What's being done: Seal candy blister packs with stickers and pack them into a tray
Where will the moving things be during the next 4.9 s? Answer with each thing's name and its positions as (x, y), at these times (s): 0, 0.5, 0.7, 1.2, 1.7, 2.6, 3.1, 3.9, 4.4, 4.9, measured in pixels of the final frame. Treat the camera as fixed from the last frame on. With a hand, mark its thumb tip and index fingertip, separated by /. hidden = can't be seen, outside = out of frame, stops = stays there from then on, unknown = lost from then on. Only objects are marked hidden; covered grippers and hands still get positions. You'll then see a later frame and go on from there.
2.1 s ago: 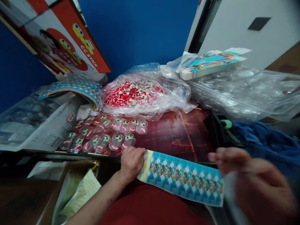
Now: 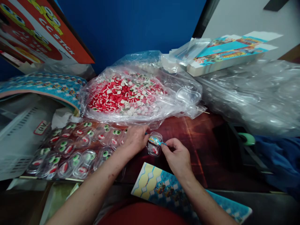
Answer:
blue bow-shaped sticker: (155, 141) (158, 145) (158, 145) (160, 146) (159, 147) (164, 142) (159, 148) (156, 148) (157, 148) (158, 150)
clear candy blister pack: (154, 144) (154, 144) (154, 144) (159, 147) (157, 147) (156, 151) stops
left hand: (149, 134)/(149, 132) (152, 141)/(151, 140) (152, 141)/(150, 141) (156, 144)/(156, 141) (157, 153)/(159, 142) (153, 153)/(154, 133) (149, 142)/(150, 136) (146, 142)/(152, 137) (150, 145)/(155, 145) (156, 153)/(158, 147)
right hand: (163, 143)/(165, 147) (168, 145)/(171, 150) (168, 145)/(170, 150) (167, 148)/(169, 151) (168, 147)/(169, 151) (174, 142)/(180, 144) (169, 149)/(175, 153) (166, 150)/(170, 155) (166, 150)/(168, 153) (167, 146)/(168, 136)

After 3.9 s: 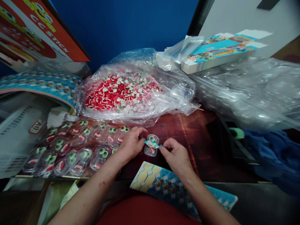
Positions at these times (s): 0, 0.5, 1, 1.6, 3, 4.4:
blue bow-shaped sticker: (151, 144) (152, 144) (153, 146) (152, 143) (169, 148) hidden
clear candy blister pack: (151, 146) (152, 146) (152, 146) (151, 145) (175, 152) hidden
left hand: (142, 139)/(147, 134) (146, 142)/(151, 142) (151, 149)/(153, 144) (151, 141)/(145, 143) (165, 141)/(163, 142) (162, 181)/(158, 175)
right hand: (161, 145)/(165, 151) (161, 146)/(163, 149) (162, 142)/(163, 133) (154, 137)/(157, 131) (175, 149)/(165, 141) outside

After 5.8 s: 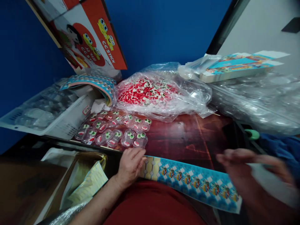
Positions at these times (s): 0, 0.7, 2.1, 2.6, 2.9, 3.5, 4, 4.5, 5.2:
blue patterned sticker sheet: (188, 181) (198, 171) stops
blue bow-shaped sticker: (270, 181) (198, 167) (166, 140) (160, 136) (160, 137) (161, 140) (157, 138) (169, 141) (165, 131)
clear candy blister pack: (141, 140) (161, 138) (164, 141) (158, 137) (158, 137) (159, 137) (157, 137) (166, 140) (163, 131)
left hand: (143, 156)/(144, 150) (160, 146)/(164, 145) (162, 136)/(162, 134) (154, 129)/(155, 131) (156, 133)/(157, 133) (157, 138)/(159, 138) (156, 143)/(161, 140) (173, 134)/(168, 137) (168, 128)/(161, 129)
right hand: (246, 163)/(244, 158) (190, 151)/(191, 151) (173, 139)/(174, 143) (164, 137)/(165, 142) (163, 140)/(164, 145) (168, 138)/(168, 137) (161, 134)/(162, 132) (172, 132)/(171, 120) (186, 132)/(182, 133)

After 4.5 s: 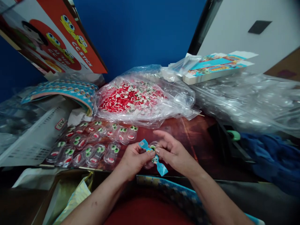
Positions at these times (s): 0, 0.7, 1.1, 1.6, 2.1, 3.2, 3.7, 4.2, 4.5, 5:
blue patterned sticker sheet: (192, 199) (192, 199) (192, 199) (192, 199) (192, 199) (192, 199) (205, 209) (196, 207) (186, 202) (176, 187)
blue bow-shaped sticker: (154, 157) (150, 145) (158, 148) (165, 150) (176, 149) (184, 158) hidden hidden hidden hidden
clear candy blister pack: (151, 156) (148, 144) (160, 148) (165, 149) (175, 148) (183, 156) hidden hidden hidden hidden
left hand: (157, 151)/(153, 152) (151, 143)/(146, 142) (155, 147)/(155, 143) (165, 148)/(164, 147) (175, 148)/(162, 134) (185, 160)/(182, 155) (178, 187)/(176, 178) (171, 182)/(168, 182) (158, 179)/(160, 175) (146, 165)/(145, 171)
right hand: (157, 148)/(155, 132) (170, 147)/(167, 148) (163, 147)/(157, 147) (170, 148)/(166, 155) (184, 151)/(178, 154) (189, 162)/(184, 156) unknown

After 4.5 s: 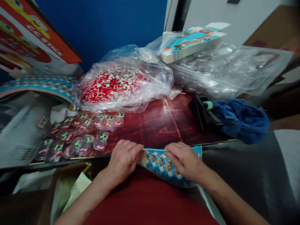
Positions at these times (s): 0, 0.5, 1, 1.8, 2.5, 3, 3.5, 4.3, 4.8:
blue patterned sticker sheet: (169, 166) (161, 157) (168, 161) stops
blue bow-shaped sticker: (153, 159) (153, 159) (196, 131) (167, 129) (146, 137) (138, 137) (137, 134) (144, 129) (133, 131)
clear candy blister pack: (119, 119) (119, 119) (119, 119) (141, 125) stops
left hand: (141, 152)/(144, 149) (130, 144)/(130, 149) (123, 137)/(122, 130) (145, 132)/(142, 123) (128, 131)/(128, 137) (127, 126)/(127, 126) (128, 125)/(129, 121) (133, 123)/(132, 118) (123, 127)/(124, 124)
right hand: (164, 152)/(165, 157) (142, 149)/(133, 145) (187, 137)/(189, 133) (172, 136)/(174, 132) (145, 138)/(148, 140) (139, 139)/(142, 140) (134, 139)/(141, 140) (144, 127)/(150, 130) (135, 130)/(138, 132)

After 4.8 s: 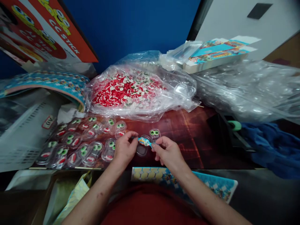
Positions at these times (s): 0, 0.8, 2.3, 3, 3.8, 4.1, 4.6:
blue bow-shaped sticker: (145, 142) (143, 147) (152, 139) (162, 151) (155, 144) (158, 146) (166, 146)
clear candy blister pack: (155, 137) (155, 137) (152, 136) (158, 150) (154, 143) (159, 144) (168, 146)
left hand: (137, 137)/(138, 134) (139, 143)/(137, 143) (156, 146)/(158, 145) (165, 146)/(162, 145) (158, 141)/(151, 140) (161, 146)/(158, 141) (161, 143)/(164, 146)
right hand: (152, 144)/(155, 147) (147, 148)/(149, 151) (158, 131)/(157, 131) (164, 141)/(164, 128) (177, 142)/(172, 141) (165, 149)/(159, 150) (174, 145)/(167, 134)

